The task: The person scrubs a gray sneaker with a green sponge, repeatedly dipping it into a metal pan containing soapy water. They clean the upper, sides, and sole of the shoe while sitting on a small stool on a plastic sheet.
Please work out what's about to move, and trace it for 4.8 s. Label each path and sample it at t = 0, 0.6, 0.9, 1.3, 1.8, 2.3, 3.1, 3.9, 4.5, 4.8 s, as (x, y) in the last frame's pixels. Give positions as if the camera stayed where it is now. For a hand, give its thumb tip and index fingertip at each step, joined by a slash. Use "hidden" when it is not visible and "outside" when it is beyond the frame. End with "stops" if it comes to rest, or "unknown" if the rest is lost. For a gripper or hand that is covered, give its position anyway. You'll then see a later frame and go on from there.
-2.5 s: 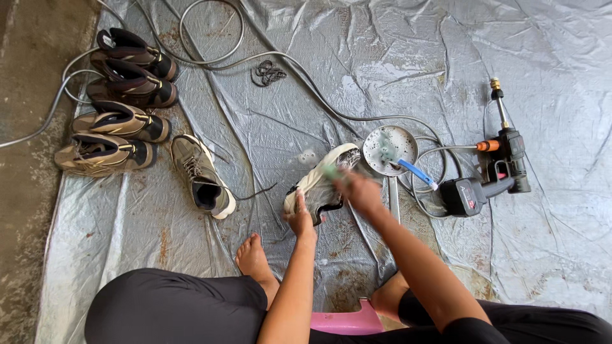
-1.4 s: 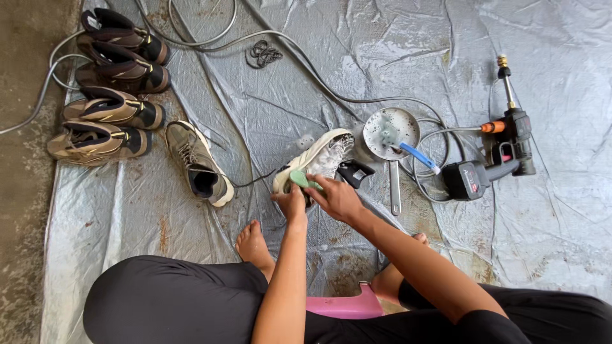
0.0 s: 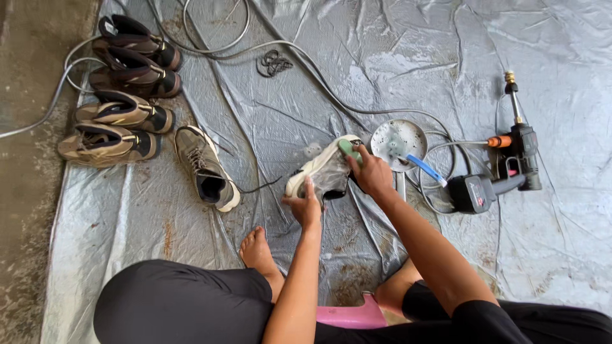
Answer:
green scrubbing sponge: (349, 150) (311, 189) (315, 181) (312, 187) (330, 164) (352, 148) (335, 157) (351, 146) (310, 185) (322, 163)
right hand: (347, 159)/(353, 151) (317, 199)/(315, 185) (320, 195)/(323, 184) (314, 200)/(314, 187) (336, 174)/(338, 168) (349, 159)/(355, 148) (335, 170)/(338, 157) (346, 157)/(353, 146) (317, 197)/(314, 183) (325, 177)/(330, 163)

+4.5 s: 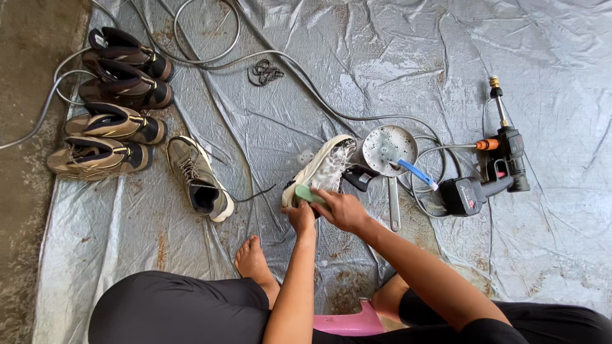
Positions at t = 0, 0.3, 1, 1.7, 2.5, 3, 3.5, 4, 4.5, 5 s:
green scrubbing sponge: (307, 194) (318, 172) (350, 150) (356, 145) (332, 162) (336, 157) (328, 162) (304, 187) (309, 187) (333, 166)
left hand: (300, 192)/(288, 204) (300, 185)/(288, 204) (308, 184)/(288, 199) (312, 175)/(289, 183) (308, 186)/(290, 196) (311, 183)/(291, 194) (313, 181)/(294, 193) (311, 190)/(290, 190) stops
right hand: (314, 206)/(311, 192) (322, 186)/(326, 172) (349, 164)/(353, 151) (357, 154)/(360, 146) (336, 173)/(341, 165) (337, 164)/(339, 155) (332, 174)/(338, 167) (307, 198)/(308, 187) (313, 192)/(314, 185) (342, 172)/(344, 166)

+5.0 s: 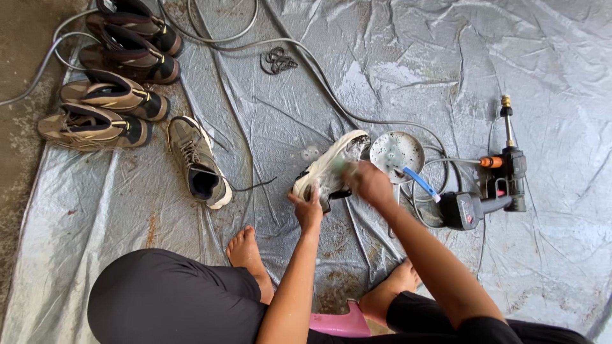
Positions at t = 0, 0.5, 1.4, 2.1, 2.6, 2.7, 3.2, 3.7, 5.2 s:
green scrubbing sponge: (339, 166) (359, 147) (338, 164) (354, 148) (364, 142) (346, 145) (327, 168) (324, 179) (364, 137)
right hand: (347, 174)/(350, 168) (354, 154)/(360, 146) (337, 175)/(343, 164) (356, 156)/(357, 148) (360, 150)/(368, 143) (350, 157)/(358, 154) (331, 179)/(335, 169) (329, 187)/(331, 178) (362, 146)/(369, 140)

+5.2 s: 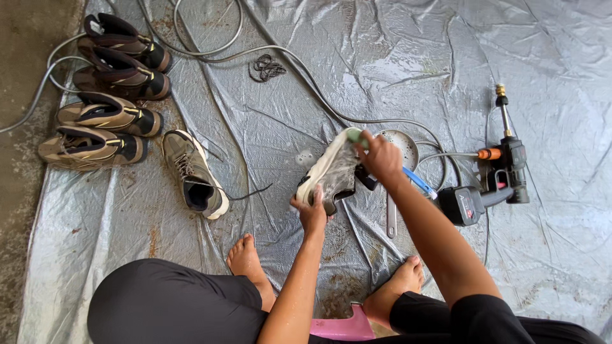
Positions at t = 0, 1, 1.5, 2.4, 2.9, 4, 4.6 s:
green scrubbing sponge: (357, 138) (321, 183) (317, 188) (343, 142) (343, 145) (335, 161) (340, 145)
left hand: (320, 186)/(298, 193) (316, 186)/(297, 194) (313, 192)/(297, 197) (309, 180)/(296, 191) (315, 178)/(297, 186) (312, 185)/(294, 189) (312, 176)/(293, 185)
right hand: (355, 147)/(362, 139) (325, 194)/(326, 178) (325, 204)/(326, 187) (342, 153)/(345, 143) (343, 157)/(344, 145) (344, 162)/(341, 155) (332, 154)/(343, 145)

